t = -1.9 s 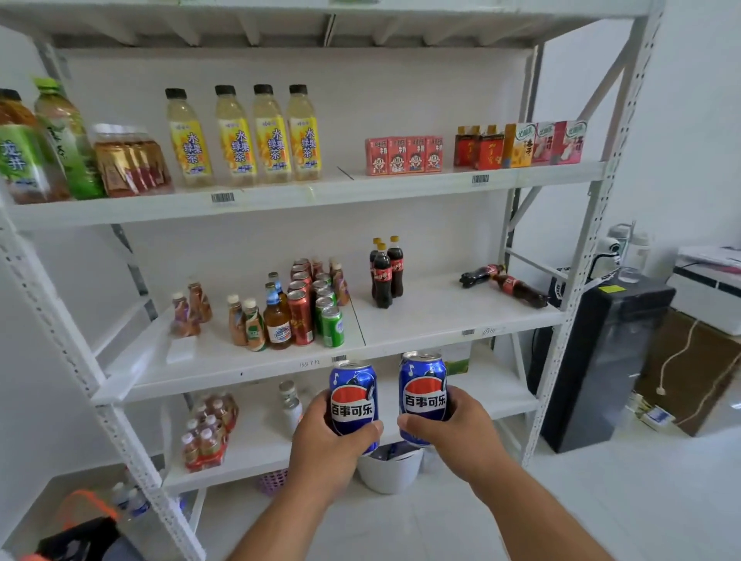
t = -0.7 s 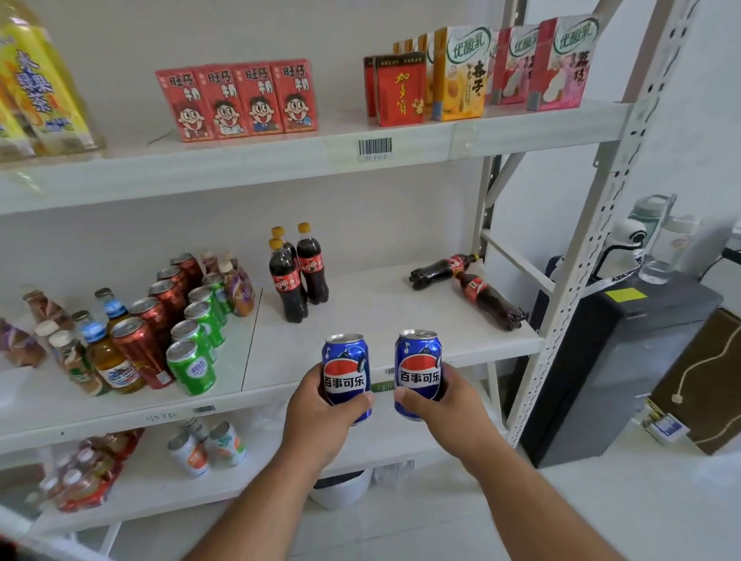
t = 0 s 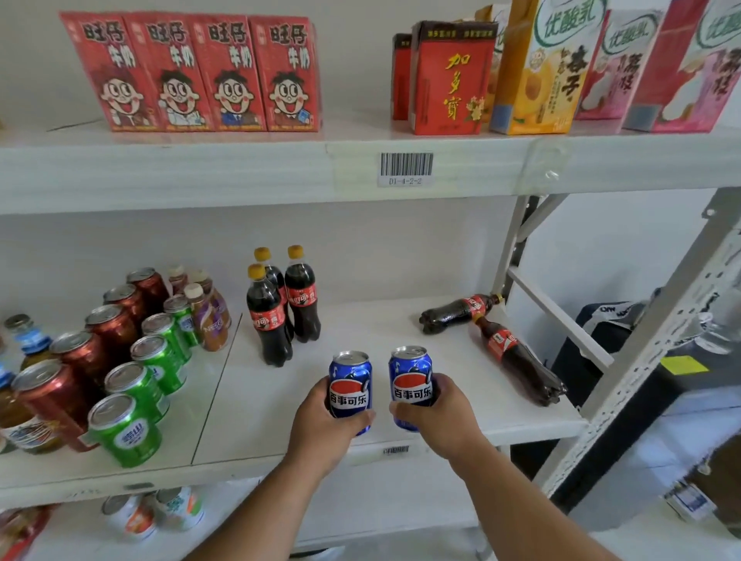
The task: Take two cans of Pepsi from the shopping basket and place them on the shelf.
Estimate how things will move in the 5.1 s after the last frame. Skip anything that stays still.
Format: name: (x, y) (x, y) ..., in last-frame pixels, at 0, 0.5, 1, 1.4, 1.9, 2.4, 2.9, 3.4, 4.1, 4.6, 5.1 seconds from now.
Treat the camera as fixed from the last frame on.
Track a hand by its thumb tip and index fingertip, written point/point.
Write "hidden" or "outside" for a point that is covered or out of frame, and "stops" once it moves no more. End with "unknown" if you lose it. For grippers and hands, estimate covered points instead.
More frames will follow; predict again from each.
blue Pepsi can: (350, 391) (358, 359) (358, 357) (359, 360) (358, 354) (363, 332) (363, 318) (364, 317) (364, 317) hidden hidden
blue Pepsi can: (411, 386) (403, 355) (400, 350) (399, 357) (397, 350) (395, 329) (394, 313) (393, 315) (393, 315) hidden hidden
left hand: (373, 415)/(352, 380) (377, 386)/(356, 356) (379, 381)/(349, 350) (360, 394)/(352, 363) (361, 382)/(350, 354) (365, 358)/(358, 334) (366, 342)/(356, 322) (341, 374)/(316, 348) outside outside unknown
right hand: (393, 408)/(410, 386) (391, 377)/(404, 358) (385, 376)/(401, 347) (399, 384)/(408, 359) (398, 373)/(402, 351) (397, 352)/(397, 329) (398, 337)/(396, 321) (361, 374)/(376, 348) (222, 553)/(220, 483) outside unknown

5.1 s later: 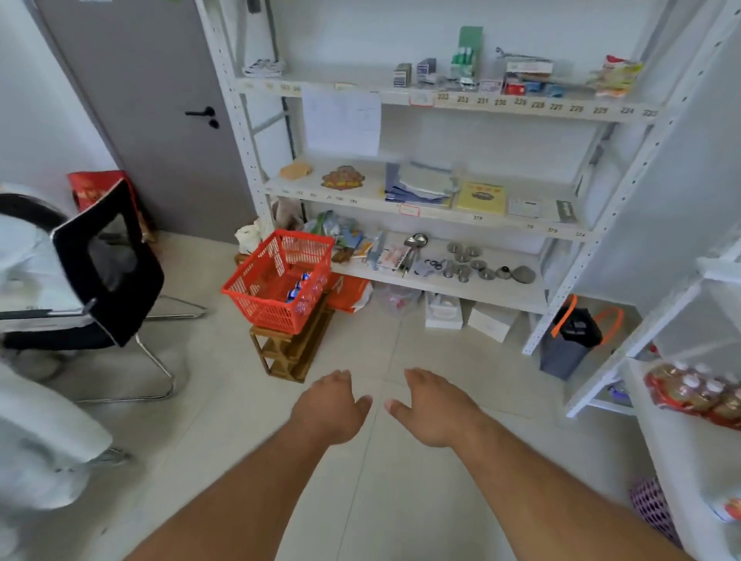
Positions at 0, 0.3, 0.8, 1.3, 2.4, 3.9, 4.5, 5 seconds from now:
blue Pepsi can: (291, 297) (291, 297) (291, 297) (291, 297) (291, 297) (288, 324) (284, 299) (265, 228)
blue Pepsi can: (296, 289) (296, 289) (296, 289) (296, 289) (296, 289) (290, 302) (288, 281) (288, 211)
left hand: (370, 391)/(345, 366) (348, 359)/(325, 344) (353, 296)/(335, 296) (299, 262)/(292, 270) (289, 265)/(287, 275) (298, 313)/(284, 327) (294, 294)/(287, 296) (269, 222)/(267, 226)
right hand: (387, 395)/(409, 363) (361, 354)/(379, 331) (370, 279)/(381, 270) (322, 252)/(335, 251) (298, 257)/(305, 260) (293, 305)/(297, 307) (291, 289)/(292, 289) (286, 223)/(288, 220)

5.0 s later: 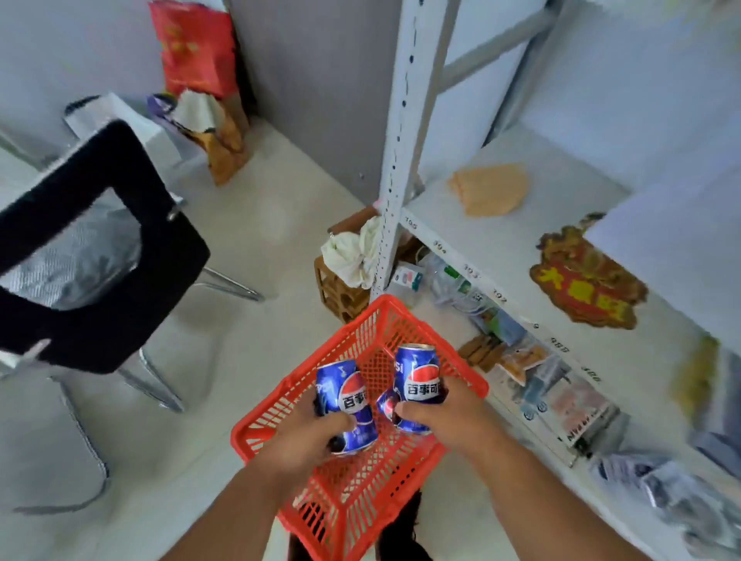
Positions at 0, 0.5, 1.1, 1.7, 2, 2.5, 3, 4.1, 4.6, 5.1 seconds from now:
blue Pepsi can: (346, 405) (434, 486) hidden hidden hidden hidden hidden hidden hidden hidden
blue Pepsi can: (418, 387) (547, 539) hidden hidden hidden hidden hidden hidden hidden hidden
left hand: (357, 430)/(354, 393) (466, 559)/(454, 449) unknown
right hand: (401, 418)/(410, 399) (491, 560)/(525, 506) unknown

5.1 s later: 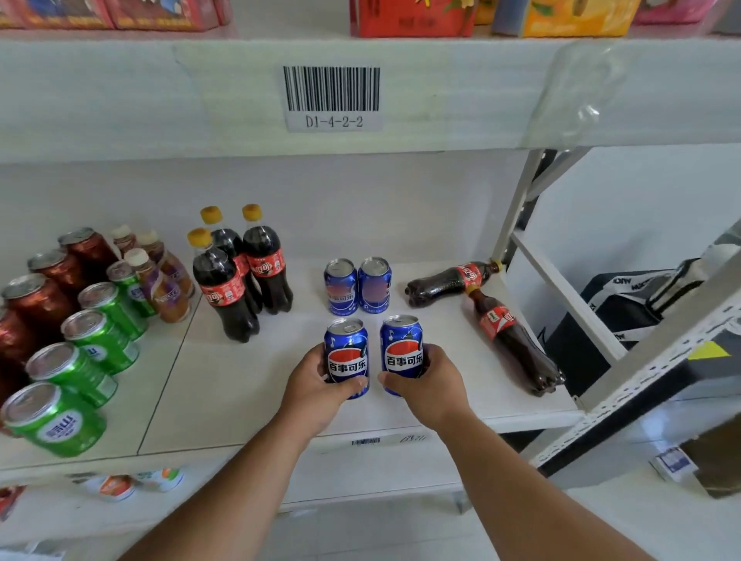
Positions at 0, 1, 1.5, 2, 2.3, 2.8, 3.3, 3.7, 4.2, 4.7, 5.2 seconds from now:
blue Pepsi can: (346, 356) (342, 334) (342, 326) (342, 313) (342, 312) (343, 313) (343, 313) (343, 313) hidden hidden hidden
blue Pepsi can: (402, 353) (384, 333) (381, 323) (380, 309) (380, 308) (379, 311) (379, 311) (379, 311) hidden hidden hidden
left hand: (364, 383)/(347, 346) (355, 363)/(338, 322) (354, 354)/(333, 325) (353, 340)/(335, 312) (353, 340)/(336, 312) (317, 361)/(283, 331) (207, 498)/(138, 482) outside unknown
right hand: (381, 377)/(406, 351) (368, 361)/(389, 325) (379, 344)/(391, 325) (375, 329)/(388, 315) (372, 330)/(385, 317) (339, 370)/(363, 346) (226, 483)/(239, 417) outside unknown

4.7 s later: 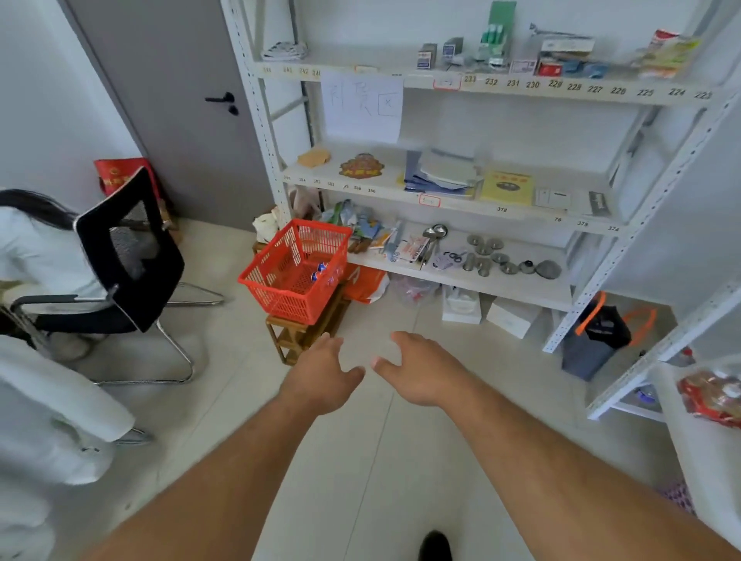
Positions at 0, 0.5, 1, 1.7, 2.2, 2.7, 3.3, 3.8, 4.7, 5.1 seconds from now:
blue Pepsi can: (316, 275) (316, 275) (316, 275) (316, 275) (316, 275) (316, 275) (321, 274) (322, 282) (290, 246) (276, 208)
blue Pepsi can: (322, 267) (322, 267) (322, 267) (322, 267) (322, 267) (322, 267) (325, 263) (327, 272) (308, 238) (305, 200)
left hand: (366, 365)/(339, 342) (376, 301)/(356, 290) (330, 261)/(318, 259) (329, 230)/(323, 236) (315, 226)/(310, 235) (306, 241)/(298, 252) (324, 269)/(316, 284) (329, 273)/(329, 286) (300, 245)/(290, 244) (287, 210)/(276, 205)
right hand: (373, 355)/(394, 330) (387, 284)/(400, 269) (346, 246)/(358, 239) (344, 211)/(351, 208) (334, 208)/(338, 211) (321, 221)/(324, 223) (332, 260)/(333, 262) (330, 276)/(333, 273) (307, 242)/(308, 242) (298, 206)/(304, 201)

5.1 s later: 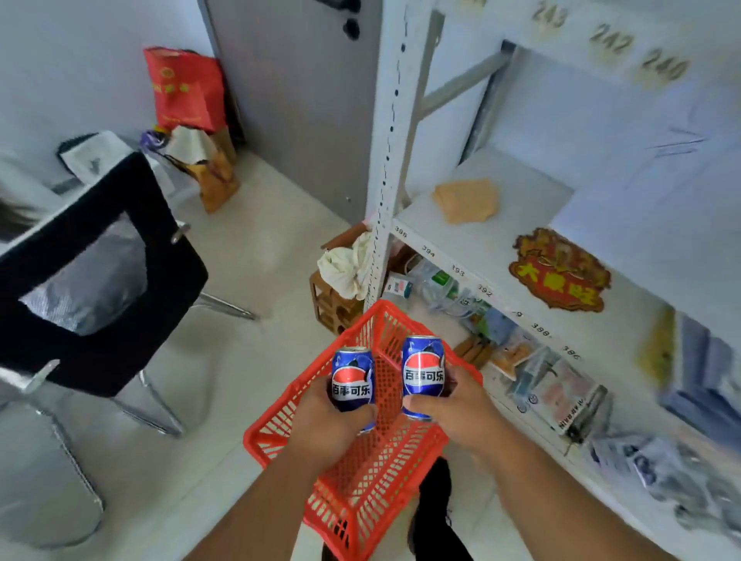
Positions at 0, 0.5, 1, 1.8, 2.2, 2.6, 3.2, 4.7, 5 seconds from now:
blue Pepsi can: (353, 387) (486, 426) outside hidden hidden hidden hidden hidden hidden
blue Pepsi can: (424, 377) (599, 467) outside hidden hidden hidden hidden hidden hidden
left hand: (374, 413)/(354, 386) (510, 489)/(489, 422) outside unknown
right hand: (404, 406)/(423, 376) (563, 519)/(576, 462) outside unknown

